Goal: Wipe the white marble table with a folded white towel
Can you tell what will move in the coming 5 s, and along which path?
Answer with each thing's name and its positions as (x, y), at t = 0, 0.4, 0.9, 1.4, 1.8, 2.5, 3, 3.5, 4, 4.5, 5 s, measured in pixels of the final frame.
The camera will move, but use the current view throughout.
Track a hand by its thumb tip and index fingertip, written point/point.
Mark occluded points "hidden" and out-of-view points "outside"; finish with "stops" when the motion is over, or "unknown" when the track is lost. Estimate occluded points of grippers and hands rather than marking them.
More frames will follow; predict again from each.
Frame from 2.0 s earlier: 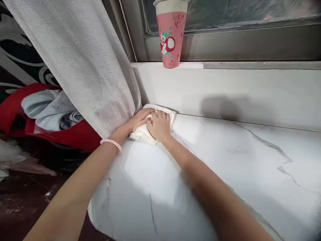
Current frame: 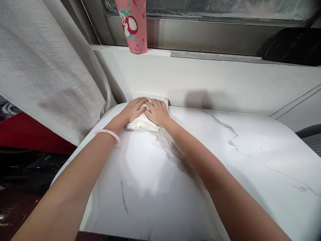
folded white towel: (147, 114) (149, 117) (149, 179) (172, 204) (177, 142) (182, 117) (193, 143) (233, 197) (224, 145) (223, 123) (227, 132)
left hand: (145, 107)/(149, 101) (147, 110)/(150, 105) (145, 172)/(149, 152) (168, 192)/(171, 166) (177, 138)/(177, 126) (181, 111)/(182, 104) (193, 138)/(193, 126) (242, 192)/(227, 164) (231, 140)/(224, 126) (227, 116)/(224, 108) (235, 127)/(229, 116)
right hand: (147, 110)/(145, 104) (149, 113)/(147, 107) (147, 181)/(145, 159) (171, 203)/(163, 176) (179, 138)/(172, 128) (185, 111)/(179, 107) (199, 139)/(190, 129) (241, 181)/(229, 175) (226, 131)/(219, 128) (224, 111)/(217, 110) (231, 122)/(223, 116)

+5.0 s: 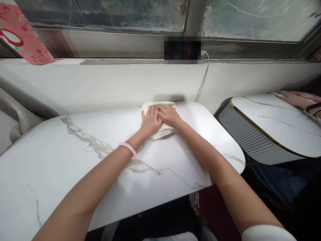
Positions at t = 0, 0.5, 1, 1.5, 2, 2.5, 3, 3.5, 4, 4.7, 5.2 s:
folded white towel: (160, 120) (183, 152) (185, 142) (175, 118) (178, 114) (203, 134) (218, 146) (197, 118) (191, 110) (212, 134) (209, 154)
left hand: (162, 116)/(160, 108) (187, 147)/(181, 132) (189, 136)/(183, 124) (177, 112)/(175, 106) (181, 108)/(178, 102) (204, 128)/(198, 118) (223, 142)/(215, 128) (201, 114)/(197, 106) (194, 103)/(192, 100) (215, 131)/(208, 120) (213, 153)/(206, 137)
right hand: (159, 112)/(155, 109) (183, 141)/(176, 133) (183, 131)/(177, 126) (173, 107)/(170, 107) (179, 106)/(174, 104) (201, 124)/(195, 118) (217, 135)/(208, 128) (197, 108)/(192, 107) (190, 100)/(187, 100) (211, 125)/(204, 120) (207, 144)/(200, 137)

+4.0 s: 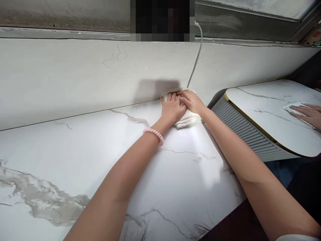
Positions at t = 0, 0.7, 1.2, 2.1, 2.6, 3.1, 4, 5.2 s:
folded white towel: (182, 109) (210, 143) (209, 175) (161, 117) (154, 120) (165, 177) (133, 142) (126, 173)
left hand: (184, 102)/(181, 96) (213, 138)/(203, 123) (214, 174)/(203, 149) (160, 112)/(158, 102) (157, 115)/(156, 106) (167, 170)/(161, 146) (131, 138)/(132, 122) (123, 169)/(125, 146)
right hand: (179, 97)/(175, 96) (209, 133)/(199, 124) (207, 165)/(196, 151) (156, 105)/(153, 104) (154, 111)/(150, 108) (161, 165)/(153, 150) (128, 130)/(124, 125) (121, 162)/(121, 147)

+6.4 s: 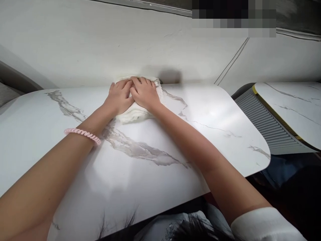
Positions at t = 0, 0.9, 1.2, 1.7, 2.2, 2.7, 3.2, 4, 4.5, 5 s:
folded white towel: (136, 99) (133, 151) (116, 174) (107, 109) (100, 104) (72, 185) (19, 206) (61, 105) (47, 109) (4, 161)
right hand: (134, 87)/(131, 83) (124, 147)/(122, 128) (103, 170)/(99, 145) (100, 102)/(99, 92) (89, 95)/(90, 85) (39, 198)/(42, 161) outside (37, 95)/(47, 89) (15, 103)/(26, 91) outside

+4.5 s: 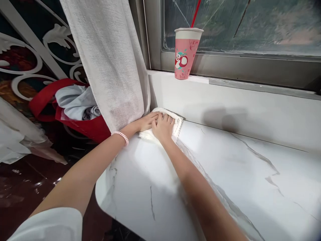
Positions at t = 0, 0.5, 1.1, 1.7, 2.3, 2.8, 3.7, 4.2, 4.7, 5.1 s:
folded white towel: (160, 126) (142, 148) (129, 183) (156, 135) (171, 127) (166, 158) (196, 142) (202, 136) (210, 149) (215, 178)
left hand: (158, 124)/(164, 118) (140, 147)/(147, 133) (126, 180)/(136, 156) (153, 134)/(159, 125) (169, 125)/(173, 118) (164, 158)/(169, 141) (194, 140)/(197, 131) (200, 131)/(202, 124) (208, 147)/(210, 136) (214, 177)/(212, 156)
right hand: (155, 120)/(159, 115) (132, 143)/(140, 131) (115, 182)/(127, 158) (150, 130)/(152, 123) (167, 121)/(169, 115) (160, 154)/(163, 140) (194, 137)/(192, 127) (201, 129)/(198, 121) (210, 145)/(206, 134) (212, 173)/(208, 155)

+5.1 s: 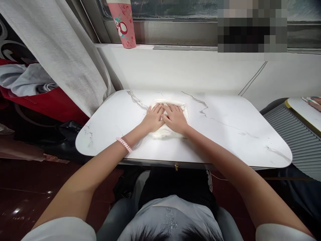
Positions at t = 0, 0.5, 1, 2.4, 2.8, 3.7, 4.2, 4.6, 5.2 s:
folded white towel: (168, 120) (175, 139) (184, 118) (189, 105) (195, 119) (205, 139) (204, 144) (210, 146) (207, 122)
left hand: (166, 118)/(166, 108) (175, 138)/(172, 124) (184, 117)/(184, 107) (187, 103)/(188, 95) (195, 115)/(194, 105) (205, 136)/(205, 127) (204, 136)/(205, 124) (206, 138)/(204, 124) (208, 116)/(205, 107)
right hand: (163, 115)/(161, 107) (171, 137)/(168, 124) (181, 113)/(179, 106) (187, 100)/(185, 95) (192, 111)/(190, 104) (217, 120)/(209, 121) (204, 138)/(199, 127) (206, 128)/(203, 128) (208, 110)/(205, 108)

